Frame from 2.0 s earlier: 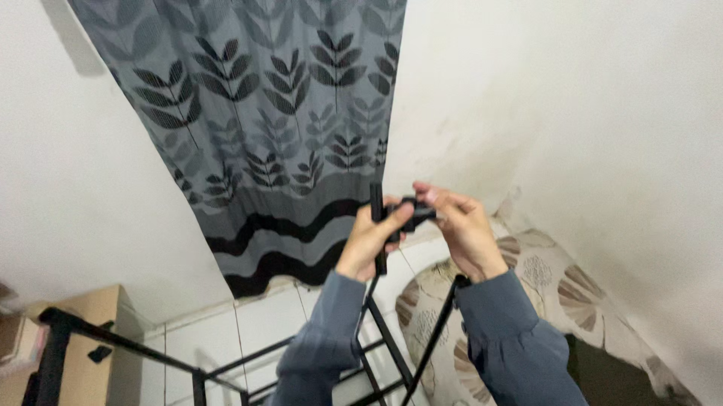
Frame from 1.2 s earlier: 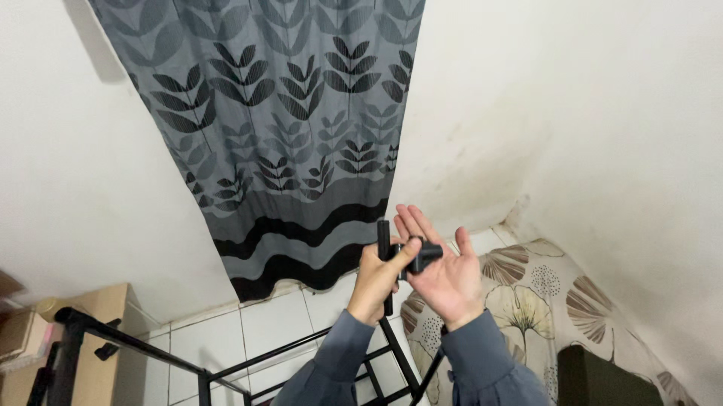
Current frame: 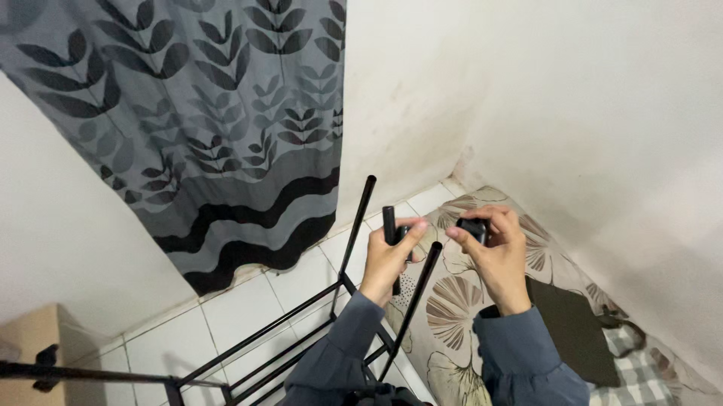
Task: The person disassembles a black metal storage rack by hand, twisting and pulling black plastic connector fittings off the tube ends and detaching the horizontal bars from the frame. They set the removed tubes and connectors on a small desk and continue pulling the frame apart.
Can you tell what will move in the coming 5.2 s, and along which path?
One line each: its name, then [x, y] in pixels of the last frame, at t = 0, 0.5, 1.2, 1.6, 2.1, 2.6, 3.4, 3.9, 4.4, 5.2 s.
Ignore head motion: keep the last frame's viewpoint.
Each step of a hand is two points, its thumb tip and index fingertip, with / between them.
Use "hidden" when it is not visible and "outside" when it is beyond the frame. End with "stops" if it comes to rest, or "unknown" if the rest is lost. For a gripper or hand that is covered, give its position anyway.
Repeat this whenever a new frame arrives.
short black metal tube: [392, 248] [403, 256] [406, 260] [405, 260] [400, 251] [402, 251] [405, 275] [406, 269] [403, 271] [400, 267]
black plastic corner connector: [471, 231] [439, 218] [438, 232] [439, 234] [437, 234] [433, 241] [436, 243] [440, 242] [428, 241] [437, 244]
black plastic corner connector: [403, 237] [416, 250] [418, 253] [417, 252] hidden hidden hidden hidden hidden hidden
left hand: [423, 226]/[424, 225] [437, 250]/[434, 239] [438, 256]/[435, 249] [438, 257]/[435, 252] [431, 256]/[429, 249] [432, 260]/[427, 254] [437, 271]/[436, 264] [435, 267]/[435, 262] stops
right hand: [449, 230]/[462, 217] [444, 222]/[443, 201] [452, 245]/[426, 222] [432, 257]/[426, 233] [435, 258]/[442, 237] [416, 239]/[429, 232] [438, 259]/[415, 238] [450, 251]/[433, 227] [425, 231]/[405, 215] [466, 248]/[418, 235]

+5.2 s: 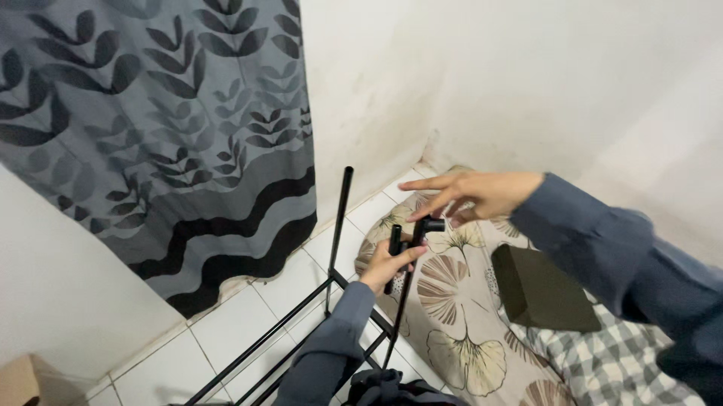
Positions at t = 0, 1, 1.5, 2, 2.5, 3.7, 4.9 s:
right hand: [455, 227]/[408, 220] [424, 229]/[427, 221] [425, 224]/[411, 194] [420, 221]/[437, 226] [412, 206]/[419, 207] [457, 240]/[422, 224] [417, 223]/[418, 223]

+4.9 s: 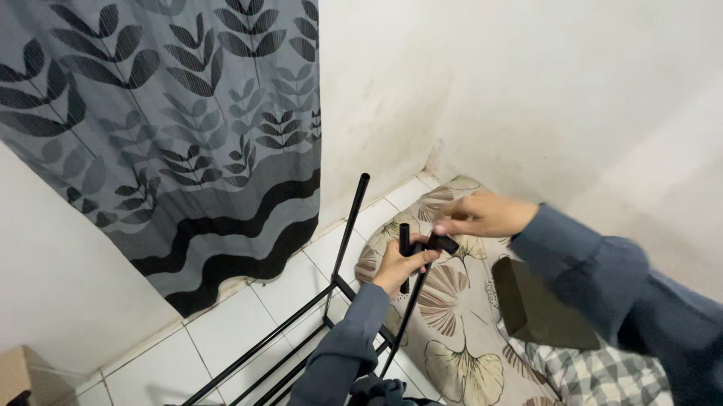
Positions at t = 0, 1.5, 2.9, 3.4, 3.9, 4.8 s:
short black metal tube: [404, 257] [373, 259] [357, 218] [380, 197] [365, 200] [371, 200]
black plastic corner connector: [441, 242] hidden [425, 236] stops
black plastic corner connector: hidden [383, 251] [384, 193] [411, 190] [394, 179] [391, 166]
left hand: [439, 255]/[437, 247] [384, 244]/[390, 226] [371, 194]/[382, 193] [400, 189]/[399, 190] [385, 179]/[388, 177] [380, 170]/[386, 166]
right hand: [431, 231]/[431, 230] [397, 198]/[392, 155] [402, 201]/[390, 178] [455, 144]/[381, 140] [459, 141]/[390, 163] [449, 148]/[409, 172]

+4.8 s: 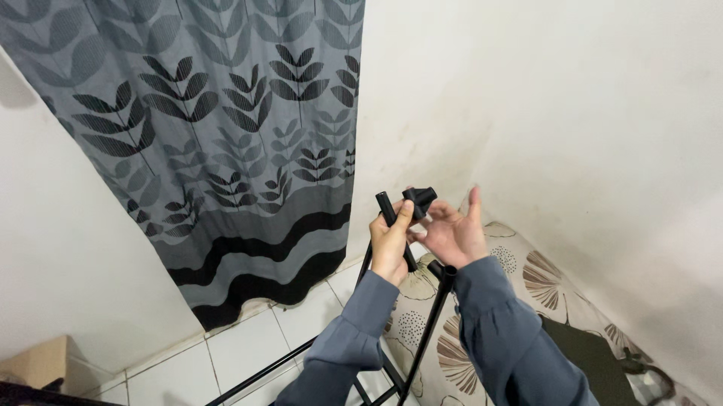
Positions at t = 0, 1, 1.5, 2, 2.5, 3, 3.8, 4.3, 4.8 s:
short black metal tube: [396, 231] [371, 229] [372, 230] [370, 231] [369, 240] [376, 235] stops
black plastic corner connector: [419, 201] [396, 204] [393, 207] [395, 214] [385, 207] [403, 212] [394, 209] [400, 207] [394, 217]
left hand: [408, 204]/[414, 200] [391, 220]/[390, 209] [391, 220]/[390, 214] [388, 226]/[391, 216] [385, 226]/[386, 217] [390, 223]/[390, 215] [389, 226]/[390, 216] stops
right hand: [477, 189]/[435, 208] [402, 211]/[398, 196] [394, 224]/[397, 203] [408, 226]/[385, 213] [385, 225]/[362, 188] [386, 206]/[394, 223] [380, 196]/[396, 200] [385, 210]/[405, 209] [408, 226]/[391, 211]

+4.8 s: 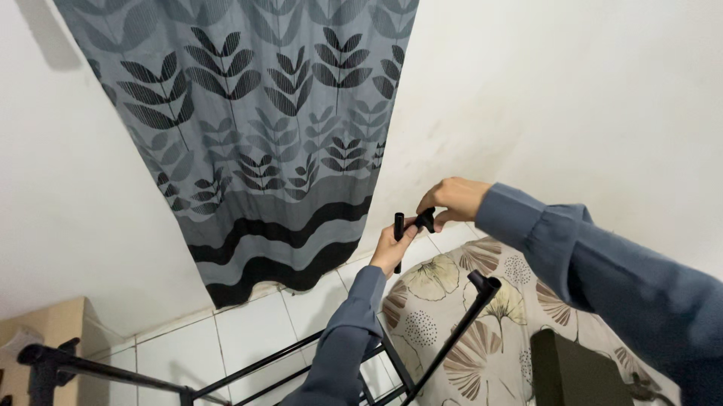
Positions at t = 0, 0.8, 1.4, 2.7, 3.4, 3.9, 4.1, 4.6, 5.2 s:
short black metal tube: [399, 240] [399, 241] [398, 238] [396, 241] [414, 231] [452, 238] [464, 231] [451, 238] [451, 245]
left hand: [415, 227]/[419, 221] [417, 229]/[419, 222] [414, 228]/[418, 222] [413, 228]/[418, 221] [427, 233]/[417, 219] [428, 236]/[436, 186] [420, 198]/[432, 203] [418, 194]/[425, 214] [417, 191]/[425, 214]
right hand: [439, 229]/[421, 212] [431, 225]/[418, 209] [446, 235]/[407, 196] [417, 211]/[434, 210] [456, 211]/[445, 211] [467, 254]/[463, 234] [469, 246]/[466, 232] [462, 254]/[464, 242] [457, 258]/[462, 246]

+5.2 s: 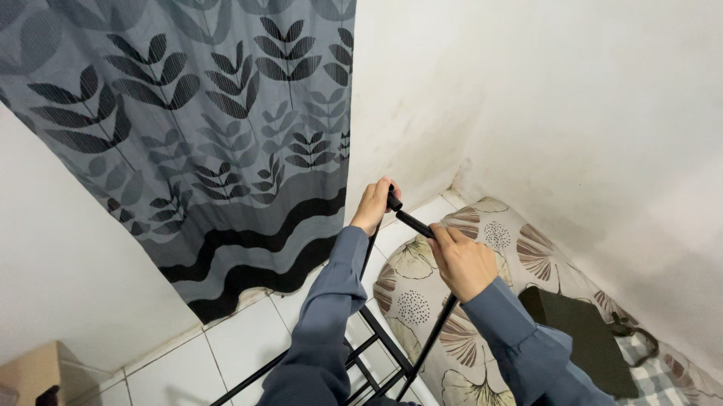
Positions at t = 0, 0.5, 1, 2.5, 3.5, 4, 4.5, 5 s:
short black metal tube: [423, 229] [420, 224] [410, 221] [416, 220] [417, 227] [424, 224] [405, 207] [410, 226]
black plastic corner connector: [392, 198] [390, 198] [393, 190] [377, 182] [377, 182] [381, 188] [385, 193] [388, 207]
left hand: [385, 176]/[396, 199] [385, 179]/[396, 202] [384, 174]/[395, 197] [421, 199]/[412, 209] [417, 203]/[410, 212] [410, 197]/[408, 185] [379, 174]/[382, 187] [380, 184]/[385, 197]
right hand: [430, 241]/[434, 227] [430, 237]/[433, 225] [417, 240]/[423, 229] [443, 263]/[446, 244] [437, 261]/[441, 245] [460, 203]/[416, 237] [404, 220]/[414, 214] [401, 223]/[406, 229]

